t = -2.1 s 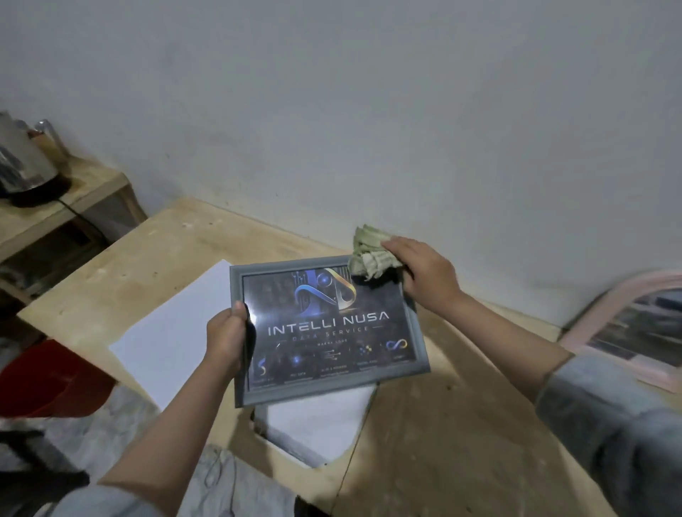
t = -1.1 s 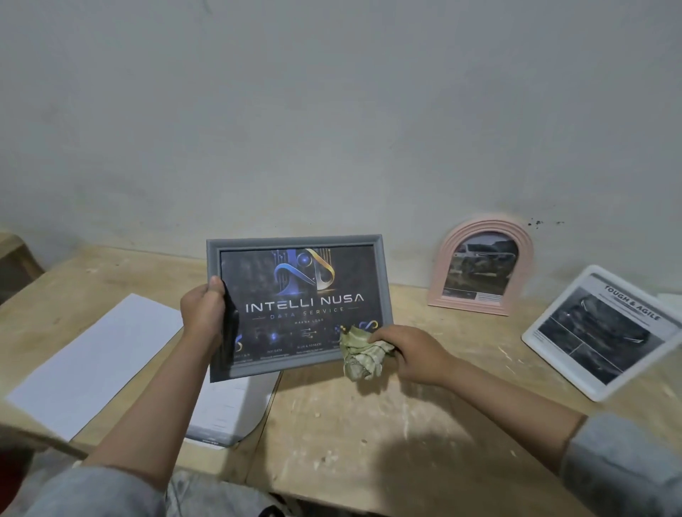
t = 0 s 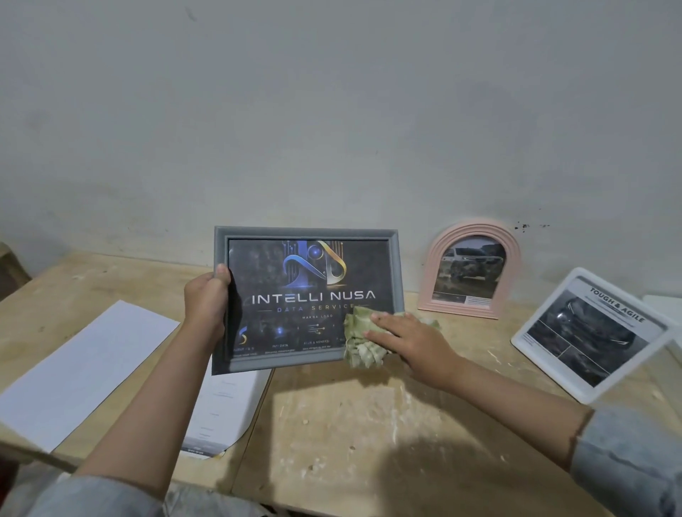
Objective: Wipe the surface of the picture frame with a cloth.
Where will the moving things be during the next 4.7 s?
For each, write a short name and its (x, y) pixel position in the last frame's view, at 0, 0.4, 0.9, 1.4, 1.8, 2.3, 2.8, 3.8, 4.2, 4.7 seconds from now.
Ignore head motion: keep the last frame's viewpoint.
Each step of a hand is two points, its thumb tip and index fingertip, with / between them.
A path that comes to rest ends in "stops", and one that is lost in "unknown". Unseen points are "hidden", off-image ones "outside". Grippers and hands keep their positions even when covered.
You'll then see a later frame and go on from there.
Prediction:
gray rectangular picture frame: (308, 297) (315, 298) (321, 299) (338, 309) (320, 302) (336, 311) (333, 305) (351, 322) (340, 314) (366, 318)
light green cloth: (365, 338) (377, 361) (368, 270) (348, 276) (337, 360) (342, 259) (340, 323) (320, 308) (314, 393) (320, 264)
left hand: (223, 266)/(220, 285) (235, 259)/(235, 283) (231, 258)/(230, 276) (248, 268)/(243, 289) (232, 264)/(234, 282) (250, 264)/(248, 285) (245, 267)/(247, 283) (265, 278)/(257, 297) (254, 275)/(252, 295) (275, 274)/(265, 295)
right hand: (405, 346)/(370, 331) (395, 352)/(373, 357) (412, 285)/(374, 257) (394, 298)/(356, 264) (382, 359)/(340, 343) (385, 264)/(349, 240) (393, 343)/(348, 308) (371, 322)/(327, 291) (360, 378)/(313, 373) (366, 277)/(329, 253)

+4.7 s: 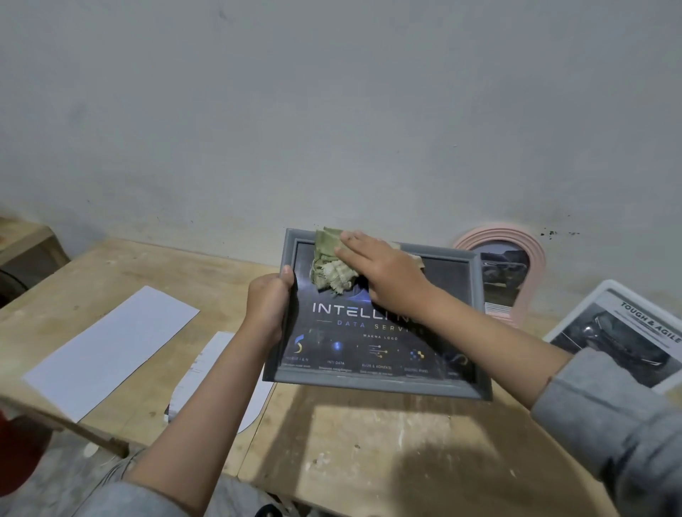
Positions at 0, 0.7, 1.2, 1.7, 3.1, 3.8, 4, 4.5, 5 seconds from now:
gray rectangular picture frame: (378, 318) (358, 306) (387, 318) (373, 323) (341, 287) (314, 290) (313, 293) (336, 292) (314, 297)
light green cloth: (335, 261) (328, 382) (308, 279) (305, 384) (289, 385) (396, 333) (411, 309) (358, 356) (425, 324)
left hand: (290, 268)/(279, 288) (269, 264)/(269, 287) (296, 282)/(306, 284) (281, 285)/(289, 294) (246, 265)/(240, 292) (222, 264)/(218, 300) (224, 273)/(225, 305) (236, 268)/(234, 300) (218, 277)/(223, 310)
right hand: (380, 277)/(344, 250) (369, 355)/(323, 354) (356, 307)/(313, 266) (348, 382)/(297, 369) (326, 385)/(280, 370) (423, 369)/(405, 331) (440, 327)/(423, 303) (381, 351)/(351, 339) (438, 331)/(420, 316)

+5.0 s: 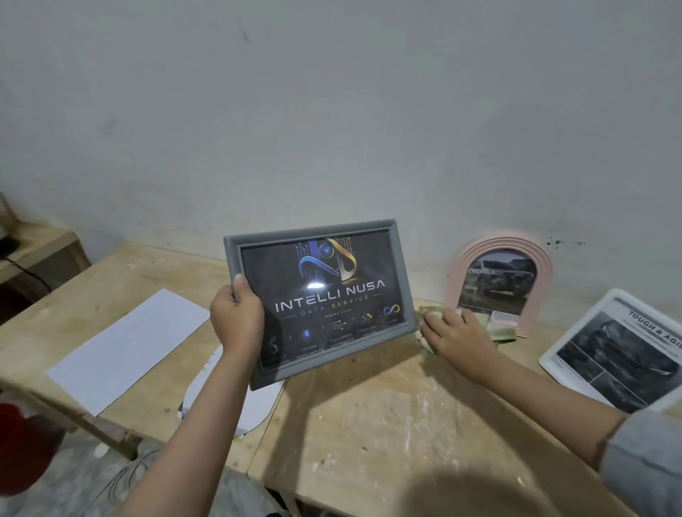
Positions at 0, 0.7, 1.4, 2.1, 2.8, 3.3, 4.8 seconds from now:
gray rectangular picture frame: (325, 297) (382, 326) (371, 338) (338, 323) (342, 325) (335, 315) (381, 368)
light green cloth: (432, 328) (319, 248) (363, 272) (418, 269) (418, 275) (413, 313) (320, 278)
left hand: (236, 276)/(241, 307) (297, 272)/(297, 301) (282, 284)/(275, 311) (239, 284)/(237, 309) (249, 286)/(248, 314) (247, 279)/(245, 308) (264, 268)/(322, 301)
right hand: (444, 335)/(427, 320) (352, 249)/(315, 227) (381, 268)/(357, 258) (446, 262)/(419, 253) (458, 292)/(428, 262) (441, 325)/(418, 298) (367, 306)/(331, 265)

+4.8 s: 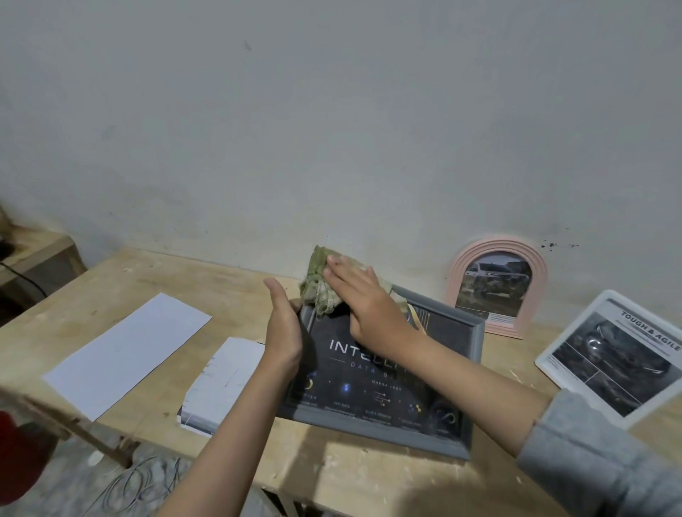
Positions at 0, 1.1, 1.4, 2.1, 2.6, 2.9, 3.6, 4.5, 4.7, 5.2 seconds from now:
gray rectangular picture frame: (382, 368) (390, 329) (366, 312) (276, 294) (192, 292) (168, 293) (278, 266) (367, 269) stops
light green cloth: (321, 280) (315, 369) (318, 384) (319, 332) (280, 288) (277, 292) hidden (280, 288) stops
left hand: (267, 270)/(322, 302) (296, 291)/(315, 307) (288, 287)/(308, 297) (198, 285)/(216, 298) (119, 280)/(128, 293) (97, 274)/(108, 284) (223, 235)/(226, 247) (315, 244)/(317, 258) (318, 245)/(313, 260) (364, 261)/(353, 274)
right hand: (367, 307)/(331, 268) (342, 362)/(306, 359) (355, 375)/(316, 374) (336, 325)/(318, 326) (296, 285)/(283, 284) (285, 301)/(279, 291) (338, 259)/(347, 262) (404, 280)/(429, 269) (405, 279)/(436, 276) (453, 289)/(466, 292)

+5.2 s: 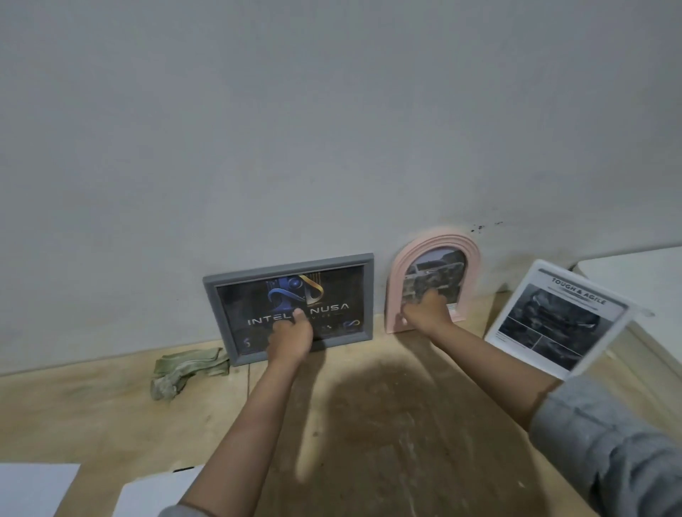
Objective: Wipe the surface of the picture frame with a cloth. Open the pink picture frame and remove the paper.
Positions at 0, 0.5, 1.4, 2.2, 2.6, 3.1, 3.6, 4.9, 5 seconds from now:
pink arched picture frame: (433, 278) (435, 280) (451, 313) (398, 487) (378, 491) (383, 486) (366, 493) stops
brown arched backing board: hidden hidden hidden (410, 516) (387, 516) (393, 508) (381, 504) (569, 500) (584, 502)
paper printed with car photos: (434, 279) (432, 282) (446, 318) hidden hidden hidden hidden (367, 488) (367, 488)
left hand: (295, 309)/(284, 324) (409, 284)/(393, 290) (397, 288)/(413, 299) (308, 473)/(333, 475) (305, 477)/(323, 478) (311, 492)/(317, 459) (290, 478)/(300, 452) (513, 485)/(465, 457) (541, 499)/(478, 454)
right hand: (406, 308)/(418, 303) (468, 292)/(491, 271) (509, 314)/(508, 316) outside outside/(435, 487) (434, 492)/(445, 467) (418, 495)/(434, 473) (583, 486)/(600, 471) (588, 492)/(611, 476)

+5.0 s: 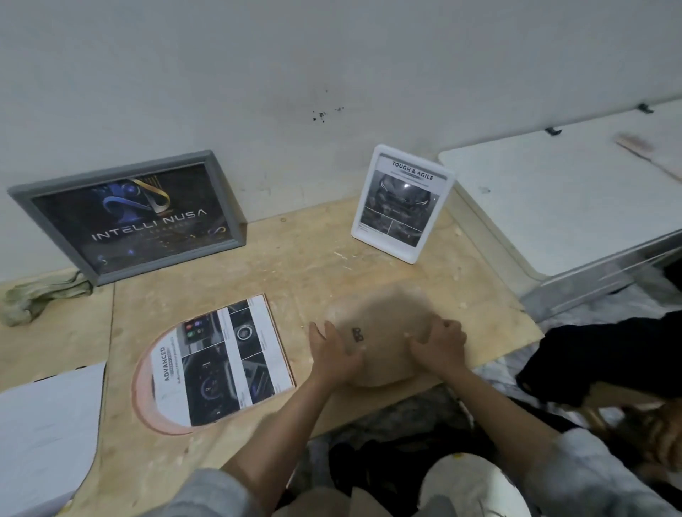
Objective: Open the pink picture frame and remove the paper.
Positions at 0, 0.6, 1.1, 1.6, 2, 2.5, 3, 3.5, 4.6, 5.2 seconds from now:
paper printed with car photos: (221, 362) (221, 362) (221, 362) (218, 365) (211, 361) (131, 385) outside outside outside outside
white arch-cut paper: (48, 442) (48, 442) (48, 442) (48, 442) (48, 442) (48, 442) (48, 442) (48, 442) (48, 442) (31, 455)
left hand: (365, 345)/(326, 324) (338, 342)/(325, 336) (185, 388)/(169, 379) (173, 385)/(162, 373) (156, 403)/(151, 373) (86, 454)/(70, 428) outside outside outside (3, 512)/outside
right hand: (405, 335)/(430, 322) (378, 344)/(382, 318) (257, 374)/(267, 334) (256, 379)/(275, 347) (253, 350)/(272, 326) (187, 340)/(189, 322) outside outside (5, 428)/outside (44, 416)/(41, 384)

